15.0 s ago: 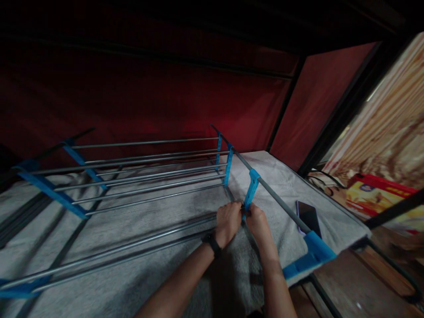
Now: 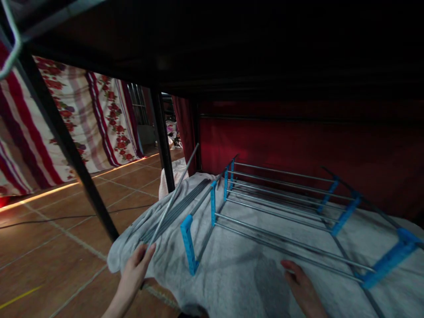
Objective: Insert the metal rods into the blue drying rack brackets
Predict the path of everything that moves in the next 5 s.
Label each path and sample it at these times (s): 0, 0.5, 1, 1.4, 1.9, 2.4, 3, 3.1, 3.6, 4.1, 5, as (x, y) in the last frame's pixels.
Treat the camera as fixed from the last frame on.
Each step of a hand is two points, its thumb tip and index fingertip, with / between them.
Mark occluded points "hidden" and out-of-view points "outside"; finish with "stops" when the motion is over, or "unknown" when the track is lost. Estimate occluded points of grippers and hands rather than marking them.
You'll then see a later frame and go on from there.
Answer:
metal rod: (174, 194) (216, 225) (274, 266) (271, 270) (291, 264) (278, 263) (274, 259) (274, 259) (271, 256) (273, 256) (295, 261)
right hand: (287, 274)/(282, 266) (305, 269)/(301, 258) (341, 263)/(336, 263) (332, 272)/(330, 273) (338, 282)/(338, 281) (320, 276)/(321, 275) (366, 304)/(362, 289) (369, 307)/(365, 290) (368, 306)/(370, 292) (355, 284)/(354, 279) (333, 284)/(333, 278)

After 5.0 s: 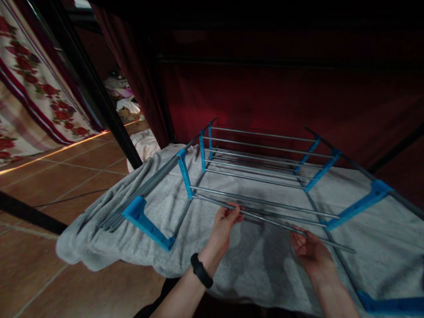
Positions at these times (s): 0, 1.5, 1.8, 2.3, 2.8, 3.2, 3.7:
metal rod: (272, 223) (308, 150) (326, 226) (239, 211) (242, 213) (243, 217) (261, 223)
left hand: (241, 207)/(238, 207) (250, 208)/(256, 198) (246, 215)/(261, 204) (214, 214)/(229, 208) (215, 212)/(223, 209) (214, 212)/(219, 212) (208, 216)/(216, 217)
right hand: (302, 234)/(303, 229) (286, 226)/(280, 223) (294, 224)/(288, 222) (293, 220)/(289, 216) (304, 221)/(304, 225) (313, 226)/(316, 227) (330, 243)/(331, 231)

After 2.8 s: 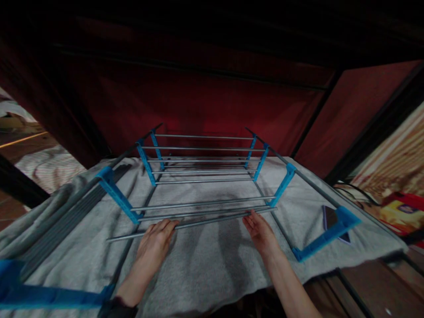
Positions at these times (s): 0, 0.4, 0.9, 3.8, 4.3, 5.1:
metal rod: (199, 223) (202, 225) (220, 225) (195, 218) (184, 216) (157, 211)
left hand: (169, 231)/(180, 224) (168, 232)/(175, 229) (160, 239)/(171, 237) (155, 207)/(150, 203) (164, 209)/(160, 206) (171, 210)/(170, 203)
right hand: (252, 211)/(253, 214) (260, 212)/(262, 212) (274, 221)/(273, 211) unknown

